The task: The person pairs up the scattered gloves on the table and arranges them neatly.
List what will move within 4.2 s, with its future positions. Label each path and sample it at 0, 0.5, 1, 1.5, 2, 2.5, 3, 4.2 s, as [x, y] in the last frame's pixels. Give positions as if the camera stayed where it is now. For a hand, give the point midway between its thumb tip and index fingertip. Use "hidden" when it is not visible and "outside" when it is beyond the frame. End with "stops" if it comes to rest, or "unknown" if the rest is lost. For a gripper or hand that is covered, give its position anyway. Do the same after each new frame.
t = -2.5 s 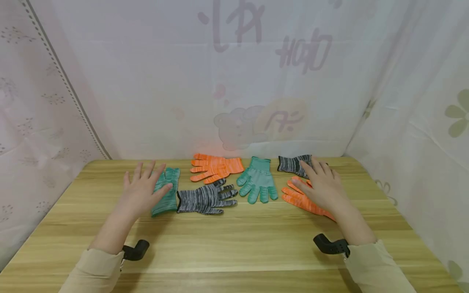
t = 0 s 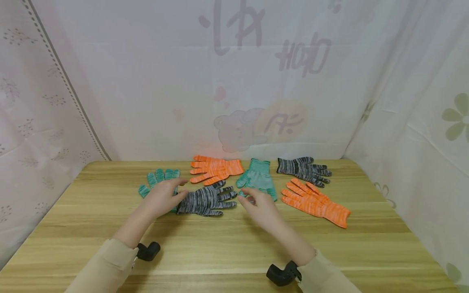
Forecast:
left hand: [198, 186] [203, 187] [204, 189] [204, 189] [207, 191] [208, 192] [210, 195] [208, 202]
right hand: [247, 193] [247, 194] [247, 195] [247, 195] [244, 196] [239, 199] [236, 201] [235, 203]

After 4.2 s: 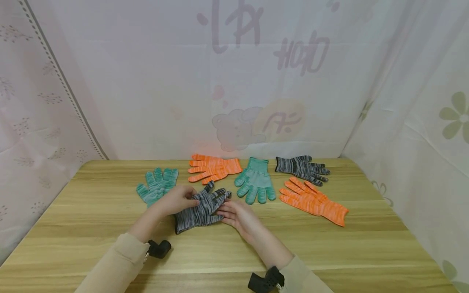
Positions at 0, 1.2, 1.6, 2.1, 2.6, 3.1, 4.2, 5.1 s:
black and gray knit glove: [203, 208] [204, 222] [203, 231] [201, 242] [201, 250] [200, 253] stops
left hand: [206, 201] [203, 214] [196, 226] [193, 239] [191, 250] stops
right hand: [233, 202] [231, 206] [229, 211] [225, 216] [222, 223] [222, 230] [227, 236] [228, 235]

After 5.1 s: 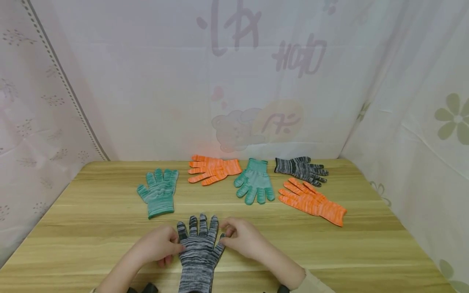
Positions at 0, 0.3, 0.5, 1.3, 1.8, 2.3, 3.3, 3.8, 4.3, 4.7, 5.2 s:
left hand: [189, 252] [190, 244] [194, 237] [224, 207] [239, 190] [253, 182] [269, 171] [279, 166] [282, 159] stops
right hand: [227, 234] [234, 231] [239, 229] [271, 201] [294, 185] [307, 176] [318, 161] [320, 160] [320, 158] [323, 158] [324, 158]

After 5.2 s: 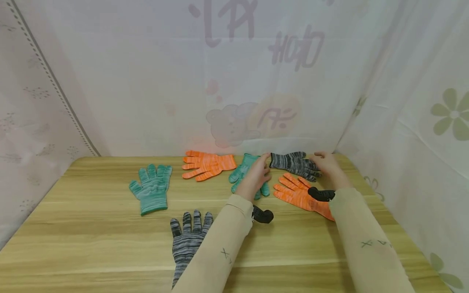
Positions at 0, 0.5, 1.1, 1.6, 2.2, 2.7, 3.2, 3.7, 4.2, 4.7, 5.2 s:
black and gray knit glove: [296, 164] [296, 164] [297, 165] [297, 164] [299, 163] [299, 162] [298, 163] [295, 167] [291, 171] [286, 173] [277, 175]
left hand: [277, 153] [274, 153] [278, 155] [277, 154] [273, 154] [274, 156] [281, 158] [285, 163] [288, 168] [284, 168] [276, 170]
right hand: [320, 154] [321, 154] [321, 154] [324, 153] [322, 146] [323, 144] [323, 142] [318, 145] [317, 150] [315, 155] [308, 160]

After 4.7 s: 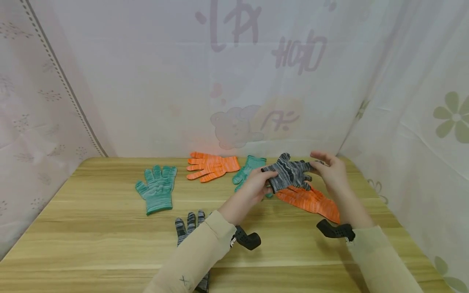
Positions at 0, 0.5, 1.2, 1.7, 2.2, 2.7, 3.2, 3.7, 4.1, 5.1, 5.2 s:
black and gray knit glove: [288, 174] [280, 175] [266, 178] [254, 181] [247, 183] [242, 184] [243, 185] [250, 184] [253, 186] [256, 193] [255, 193]
left hand: [287, 170] [279, 171] [263, 175] [250, 180] [245, 181] [242, 180] [247, 183] [260, 200] [267, 208] [248, 196] [246, 195]
right hand: [318, 157] [311, 162] [296, 168] [287, 174] [280, 176] [273, 176] [264, 177] [265, 178] [269, 180] stops

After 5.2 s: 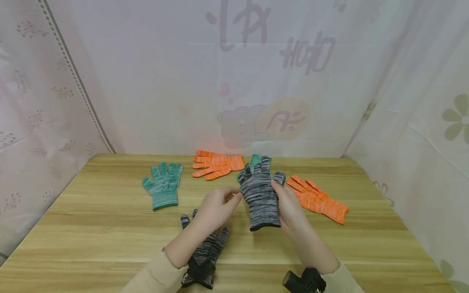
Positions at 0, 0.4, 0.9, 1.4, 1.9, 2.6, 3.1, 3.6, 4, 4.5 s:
black and gray knit glove: [260, 191] [260, 191] [256, 192] [251, 195] [241, 207] [227, 217] [216, 228] [209, 237] [206, 241] [204, 243]
left hand: [251, 193] [250, 190] [248, 186] [242, 185] [233, 195] [218, 203] [209, 213] [204, 220] [200, 224] [199, 230]
right hand: [275, 181] [275, 182] [275, 183] [267, 189] [257, 198] [241, 207] [231, 219] [225, 227] [223, 232] [220, 234]

